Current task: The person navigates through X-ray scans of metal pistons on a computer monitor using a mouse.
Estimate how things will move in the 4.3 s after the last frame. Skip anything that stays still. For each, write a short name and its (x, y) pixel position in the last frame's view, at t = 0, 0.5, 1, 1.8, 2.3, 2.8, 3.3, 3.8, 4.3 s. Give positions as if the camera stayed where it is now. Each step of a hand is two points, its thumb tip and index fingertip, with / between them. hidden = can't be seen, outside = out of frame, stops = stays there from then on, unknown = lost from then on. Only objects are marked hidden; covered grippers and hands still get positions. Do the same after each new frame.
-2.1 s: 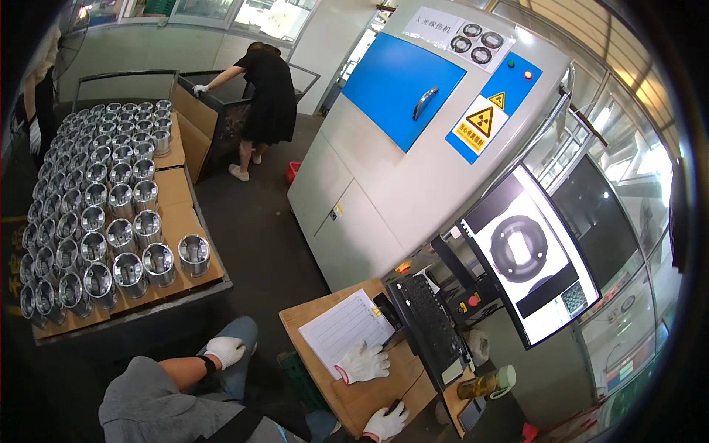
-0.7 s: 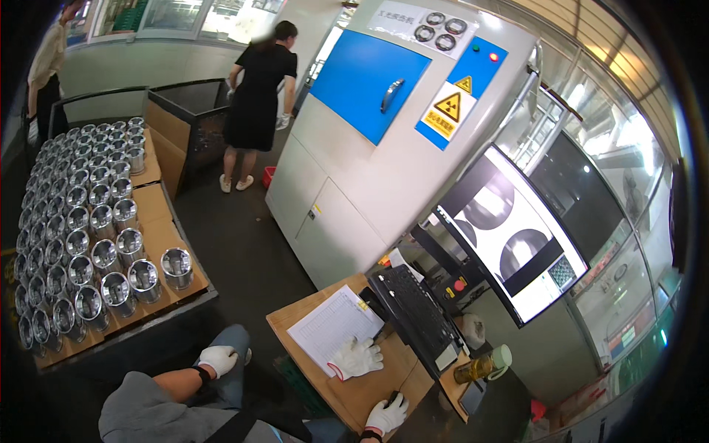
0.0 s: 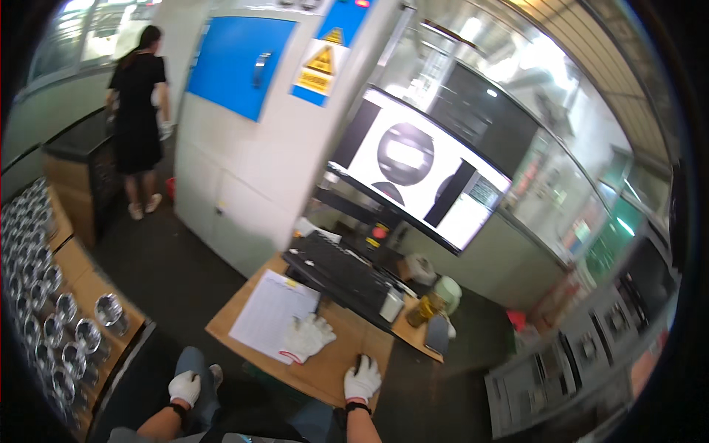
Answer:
left hand: (197, 377)/(195, 378) (199, 374)/(193, 372) (194, 374)/(192, 375) (196, 373)/(192, 372) (186, 356)/(187, 356) (173, 418)/(166, 397) outside/(119, 424) (134, 429)/(120, 404) (190, 364)/(184, 352)

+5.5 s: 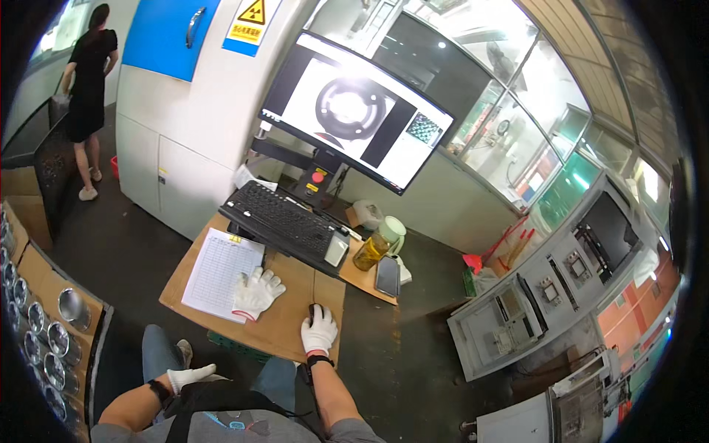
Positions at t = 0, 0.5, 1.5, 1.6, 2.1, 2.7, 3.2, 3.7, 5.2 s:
left hand: (213, 369)/(228, 384) (238, 380)/(246, 391) (158, 358)/(162, 358) (159, 357)/(163, 357) (158, 355)/(162, 357) (163, 354)/(162, 365) (168, 354)/(165, 362) (167, 351)/(164, 359) (163, 351)/(163, 362)

